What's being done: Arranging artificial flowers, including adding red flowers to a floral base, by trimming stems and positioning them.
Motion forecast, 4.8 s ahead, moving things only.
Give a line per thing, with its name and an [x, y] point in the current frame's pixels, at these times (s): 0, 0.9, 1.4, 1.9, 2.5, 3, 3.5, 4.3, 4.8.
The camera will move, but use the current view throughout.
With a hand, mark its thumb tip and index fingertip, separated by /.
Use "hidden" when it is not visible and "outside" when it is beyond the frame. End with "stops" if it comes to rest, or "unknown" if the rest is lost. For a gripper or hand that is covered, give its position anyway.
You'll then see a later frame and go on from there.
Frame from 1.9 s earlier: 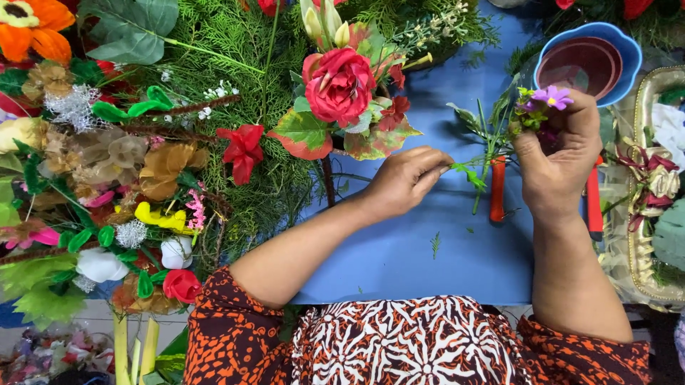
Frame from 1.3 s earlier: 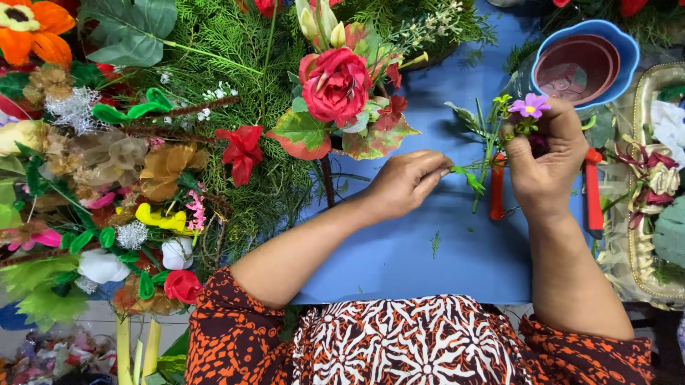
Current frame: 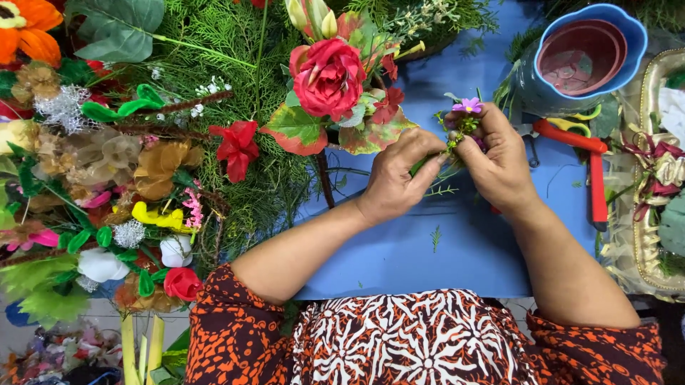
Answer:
purple flower sprig: [460, 128] [461, 128] [450, 125] stops
orange-handled pruning shears: [532, 130] [532, 130] [532, 130] [532, 130] [512, 161] [535, 182] [475, 192] [467, 186] [462, 180]
left hand: [441, 150]/[451, 145] [431, 142]/[440, 137] [424, 135]/[428, 131] [428, 139]/[428, 131] stops
right hand: [456, 134]/[455, 116] [459, 147]/[471, 85] [512, 169]/[542, 138] [488, 189]/[539, 127] [524, 190]/[552, 172] [539, 214]/[537, 181] [489, 218]/[482, 212] [475, 207]/[473, 194] [468, 198]/[472, 196]

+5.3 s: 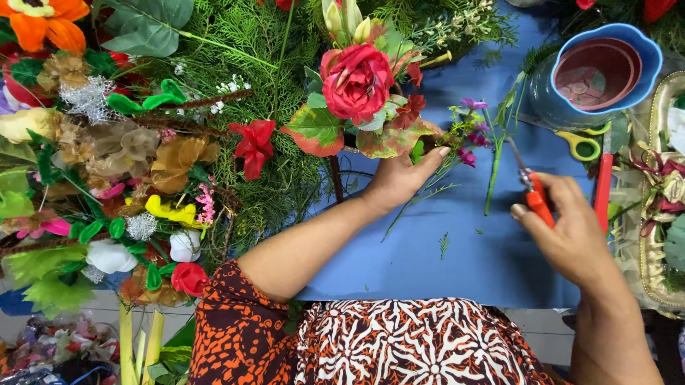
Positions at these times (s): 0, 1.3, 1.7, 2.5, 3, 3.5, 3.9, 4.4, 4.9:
orange-handled pruning shears: [531, 184] [494, 158] [508, 153] stops
blue plastic vase: [593, 76] [593, 76] [593, 76] [609, 63] [579, 52] [574, 54] [581, 56] stops
left hand: [444, 146]/[439, 137] [448, 147]/[446, 137] [445, 145]/[443, 136] [446, 145]/[444, 137] [447, 145]/[446, 134] [449, 148]/[446, 136] [447, 147]/[446, 135] [443, 150]/[446, 139] [450, 151]/[452, 140]
right hand: [518, 210]/[529, 180] [479, 164]/[506, 125] [499, 119]/[505, 99] [667, 92]/[665, 91] [601, 101]/[614, 83] [563, 97]/[589, 42] [573, 92]/[624, 54] [454, 160]/[473, 106] [468, 146]/[476, 113]

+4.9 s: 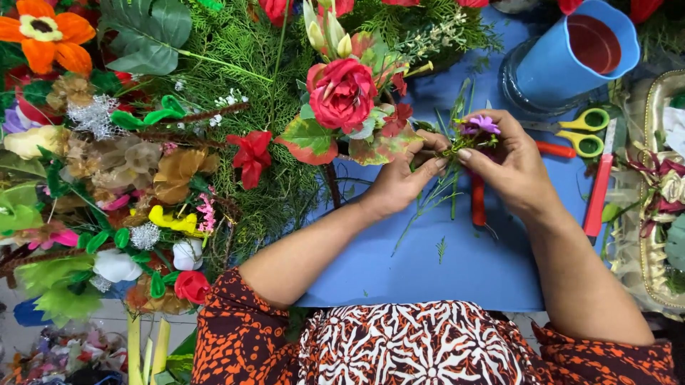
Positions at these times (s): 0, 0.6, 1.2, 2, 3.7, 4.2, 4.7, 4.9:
purple flower sprig: [466, 140] [471, 146] [459, 150] [458, 156] [472, 157] [479, 157] [484, 153] [486, 153]
right hand: [460, 152]/[466, 119] [471, 152]/[476, 124] [457, 154]/[456, 138] [463, 147]/[456, 143] [611, 119]/[597, 118] unknown

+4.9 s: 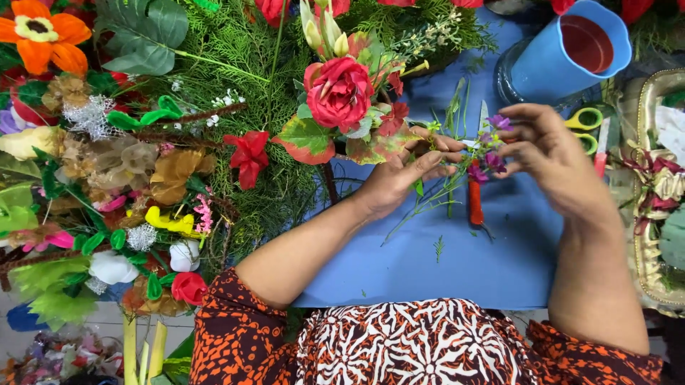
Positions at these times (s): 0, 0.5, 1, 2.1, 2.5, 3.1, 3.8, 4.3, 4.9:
purple flower sprig: [483, 150] [492, 140] [483, 137] [453, 131] [454, 130] [454, 131] [447, 125] [449, 122] [450, 127]
left hand: [439, 153]/[444, 152] [452, 173]/[455, 147] [453, 175]/[450, 168] [443, 166]/[440, 144] [444, 167]/[441, 145] [443, 167]/[441, 144] [439, 160]/[437, 140] [440, 155]/[439, 143] [442, 156]/[444, 142]
right hand: [516, 146]/[507, 114] [502, 137]/[511, 117] [510, 125]/[506, 108] [526, 126]/[530, 122] [529, 125]/[539, 117] [548, 132]/[547, 106] unknown

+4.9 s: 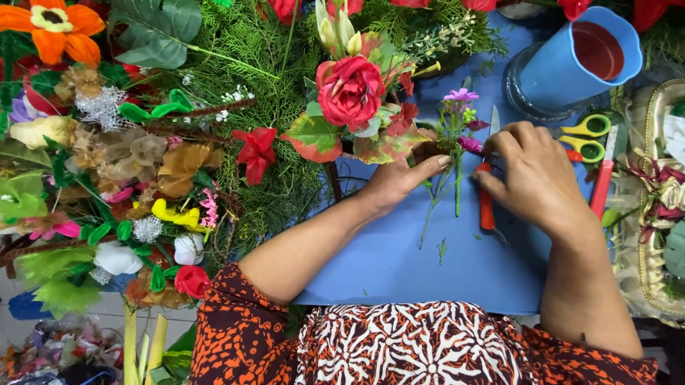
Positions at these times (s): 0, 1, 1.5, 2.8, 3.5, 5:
purple flower sprig: [455, 129] [466, 128] [452, 127] [460, 138] [455, 138] [461, 144]
left hand: [445, 157]/[448, 144] [458, 155]/[457, 153] [445, 154]/[444, 156] [454, 166]/[453, 153] [454, 161]/[447, 157] [457, 170]/[454, 156]
right hand: [475, 174]/[492, 148] [474, 144]/[479, 137] [470, 147]/[483, 134] [467, 153]/[471, 149] [467, 152]/[467, 146] [453, 161]/[455, 143]

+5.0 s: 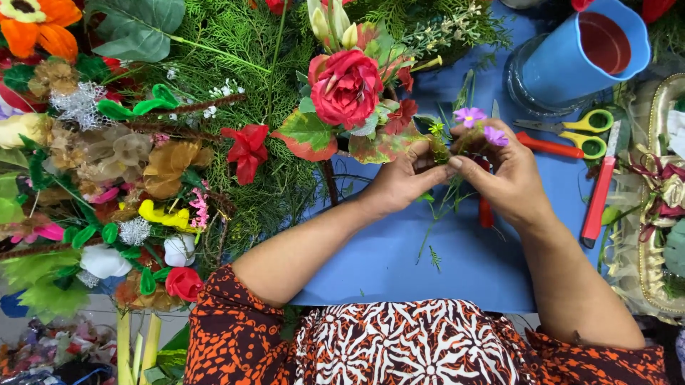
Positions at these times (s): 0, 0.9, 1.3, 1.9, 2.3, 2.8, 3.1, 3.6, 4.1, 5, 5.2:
purple flower sprig: [460, 141] [471, 142] [481, 139] [471, 133] [469, 130] [467, 131] [468, 131] [470, 133] [459, 120] [566, 74] [577, 76]
left hand: [456, 167]/[453, 152] [455, 174]/[448, 155] [458, 171]/[452, 152] [453, 174]/[451, 151] [453, 172]/[451, 151] [453, 172]/[448, 153] [452, 170]/[448, 152] [451, 167]/[445, 145] [444, 163]/[438, 137] [455, 169]/[467, 153] [457, 174]/[469, 157]
right hand: [452, 159]/[455, 140] [456, 153]/[462, 146] [470, 140]/[477, 141] [466, 145]/[470, 134] [461, 152]/[467, 137] [462, 148]/[471, 144] [464, 147]/[472, 148] [465, 146]/[469, 145] [521, 131]/[508, 131] [516, 120]/[516, 128] [522, 116]/[520, 126]

